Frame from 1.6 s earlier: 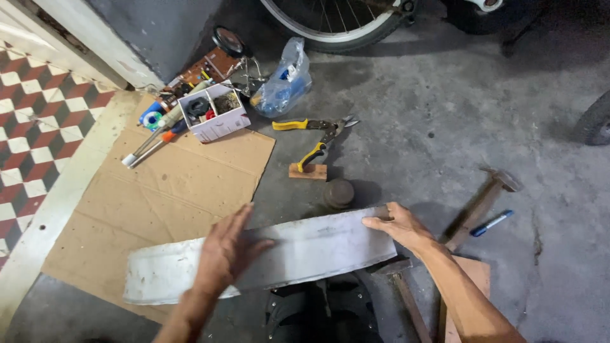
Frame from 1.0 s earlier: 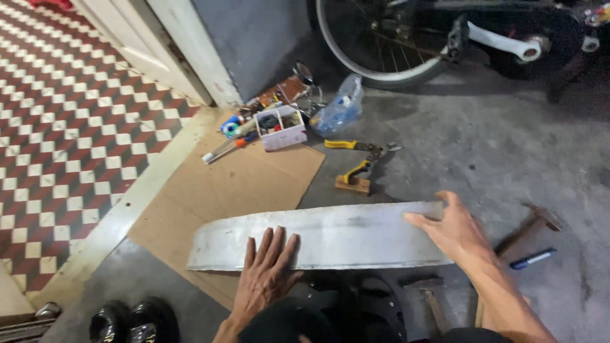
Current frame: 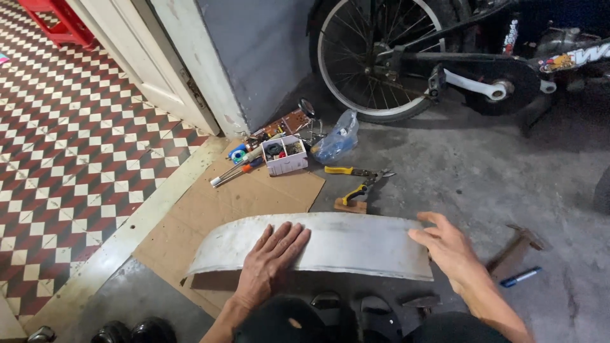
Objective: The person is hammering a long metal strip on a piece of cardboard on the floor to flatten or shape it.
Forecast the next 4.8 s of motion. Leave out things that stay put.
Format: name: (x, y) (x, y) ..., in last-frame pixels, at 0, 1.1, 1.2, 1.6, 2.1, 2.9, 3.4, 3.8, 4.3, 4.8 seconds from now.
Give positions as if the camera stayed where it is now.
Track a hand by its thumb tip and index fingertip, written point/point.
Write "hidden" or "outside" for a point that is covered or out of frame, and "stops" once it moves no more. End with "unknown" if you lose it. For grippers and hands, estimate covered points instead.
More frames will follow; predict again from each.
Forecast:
long curved metal strip: (315, 244) (282, 233) (286, 236) (295, 242) (306, 248) (302, 248) (309, 252) (317, 254) (273, 249) (251, 250)
left hand: (298, 260)/(308, 229) (206, 246)/(222, 234) (207, 250)/(223, 235) (215, 258)/(233, 242) (240, 255)/(247, 250) (236, 259)/(250, 254) (231, 270)/(255, 263) (228, 277)/(253, 265) (209, 274)/(240, 263) (200, 275)/(234, 255)
right hand: (414, 235)/(418, 218) (483, 256)/(436, 240) (479, 256)/(432, 244) (465, 261)/(457, 235) (467, 264)/(459, 239) (465, 277)/(456, 246) unknown

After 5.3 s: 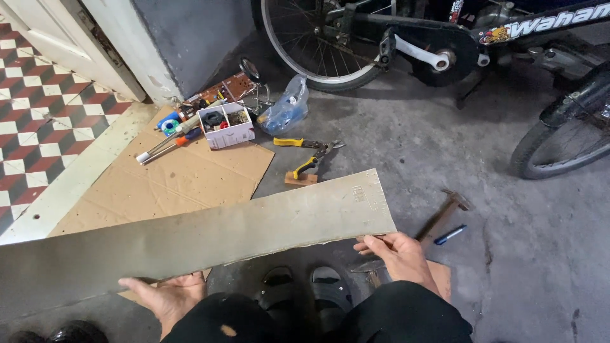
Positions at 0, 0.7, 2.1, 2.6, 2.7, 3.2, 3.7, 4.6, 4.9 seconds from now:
long curved metal strip: (186, 243) (191, 239) (253, 225) (246, 212) (244, 214) (217, 224) (216, 228) (250, 234) (235, 232)
left hand: (120, 281)/(148, 251) (143, 255)/(156, 245) unknown
right hand: (371, 241)/(364, 236) (366, 249)/(361, 235) (360, 256)/(351, 256) (384, 254)/(371, 250) (383, 254)/(370, 248) (388, 242)/(373, 243) (376, 242)/(361, 235) (357, 234)/(342, 239) (355, 241)/(343, 238)

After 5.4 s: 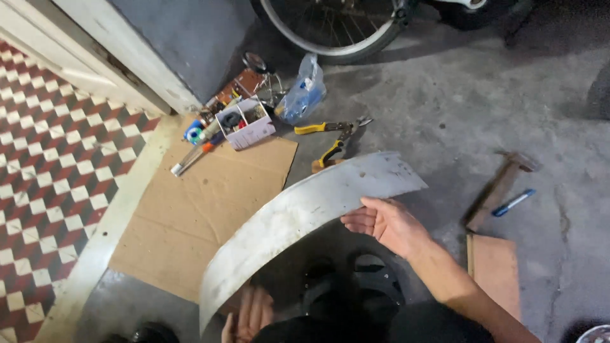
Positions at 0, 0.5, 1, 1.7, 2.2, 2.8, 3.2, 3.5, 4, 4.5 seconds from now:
long curved metal strip: (269, 229) (280, 220) (278, 213) (253, 243) (298, 256) (320, 245) (310, 247) (287, 263) (315, 249) (321, 244)
small wooden-handled hammer: (439, 280) (439, 280) (439, 280) (439, 280) (442, 271) (419, 265) (418, 265) (417, 265) (436, 245) (435, 240)
round dark metal block: (358, 188) (357, 185) (356, 183) (372, 207) (372, 207) hidden hidden hidden hidden hidden
left hand: (232, 314)/(252, 296) (280, 205)/(265, 218) (264, 212)/(259, 221) (244, 234)/(238, 241) (292, 248)/(289, 247) (319, 237)/(300, 231) (309, 236)/(293, 235) (299, 240)/(278, 236) (340, 228)/(315, 212) (343, 234)/(312, 218)
right hand: (369, 203)/(357, 210) (357, 164)/(351, 177) (357, 200)/(365, 174) outside/(462, 336) (437, 291)/(451, 273) (421, 272)/(426, 259) unknown

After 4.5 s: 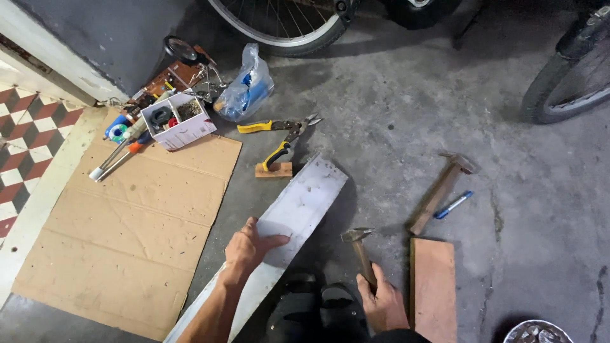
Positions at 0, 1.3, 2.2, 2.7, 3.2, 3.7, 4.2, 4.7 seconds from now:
small wooden-handled hammer: (364, 260) (328, 230) (328, 223) (323, 228) (324, 231) (320, 235) (317, 235) (319, 241)
left hand: (286, 241)/(254, 224) (287, 241)/(258, 233) (289, 236)/(256, 224) (290, 231)/(260, 222) (292, 231)/(259, 216) (292, 230)/(261, 220) (291, 231)/(262, 222) (279, 239)/(254, 230)
right hand: (361, 282)/(370, 268) (333, 246)/(338, 224) (331, 244)/(337, 224) (329, 245)/(334, 224) (330, 251)/(336, 231) (326, 250)/(331, 229) (325, 253)/(331, 234) (325, 254)/(330, 237)

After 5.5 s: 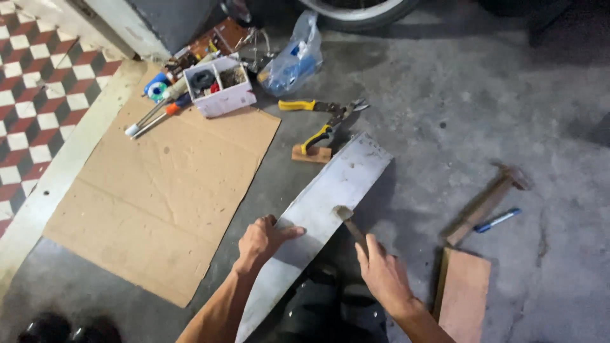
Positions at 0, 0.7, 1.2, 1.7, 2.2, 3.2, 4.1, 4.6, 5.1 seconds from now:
long curved metal strip: (297, 236) (278, 254) (262, 271) (277, 261) (286, 250) (271, 259) (282, 261) stops
small wooden-handled hammer: (356, 235) (398, 271) (398, 278) (401, 282) (396, 281) (361, 231) (404, 265) (403, 273) (403, 281)
left hand: (303, 235)/(279, 239) (285, 252)/(260, 267) (261, 290)/(244, 293) (335, 268)/(327, 220) (308, 263)/(318, 230) (297, 270)/(310, 238) (127, 329)/(127, 319) outside (281, 259)/(255, 230)
right hand: (362, 253)/(370, 247) (394, 289)/(402, 286) (394, 298)/(408, 288) (395, 299)/(411, 290) (390, 298)/(407, 289) (363, 252)/(370, 227) (402, 280)/(413, 257) unknown

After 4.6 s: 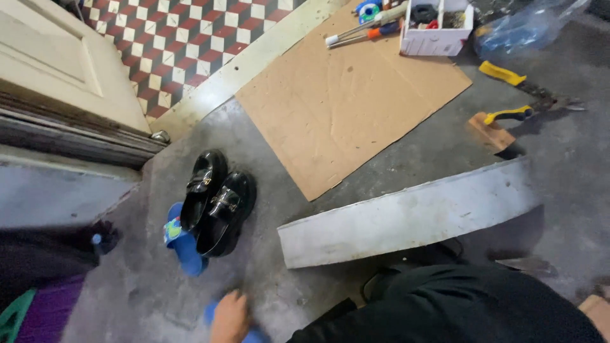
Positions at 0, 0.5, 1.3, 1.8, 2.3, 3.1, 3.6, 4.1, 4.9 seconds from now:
long curved metal strip: (415, 217) (415, 217) (412, 226) (417, 237) (414, 233) (415, 237) (416, 234) (411, 233) (407, 238)
small wooden-handled hammer: (521, 315) (510, 321) (517, 323) (526, 325) (559, 266) (564, 265) (543, 250) (574, 255) (517, 252)
left hand: (240, 313)/(240, 302) (433, 223)/(419, 184) (455, 230)/(416, 223) (458, 248)/(420, 209) (438, 247)/(408, 220) (443, 245)/(408, 221) (444, 241)/(408, 219) (439, 244)/(404, 218) (428, 250)/(392, 223)

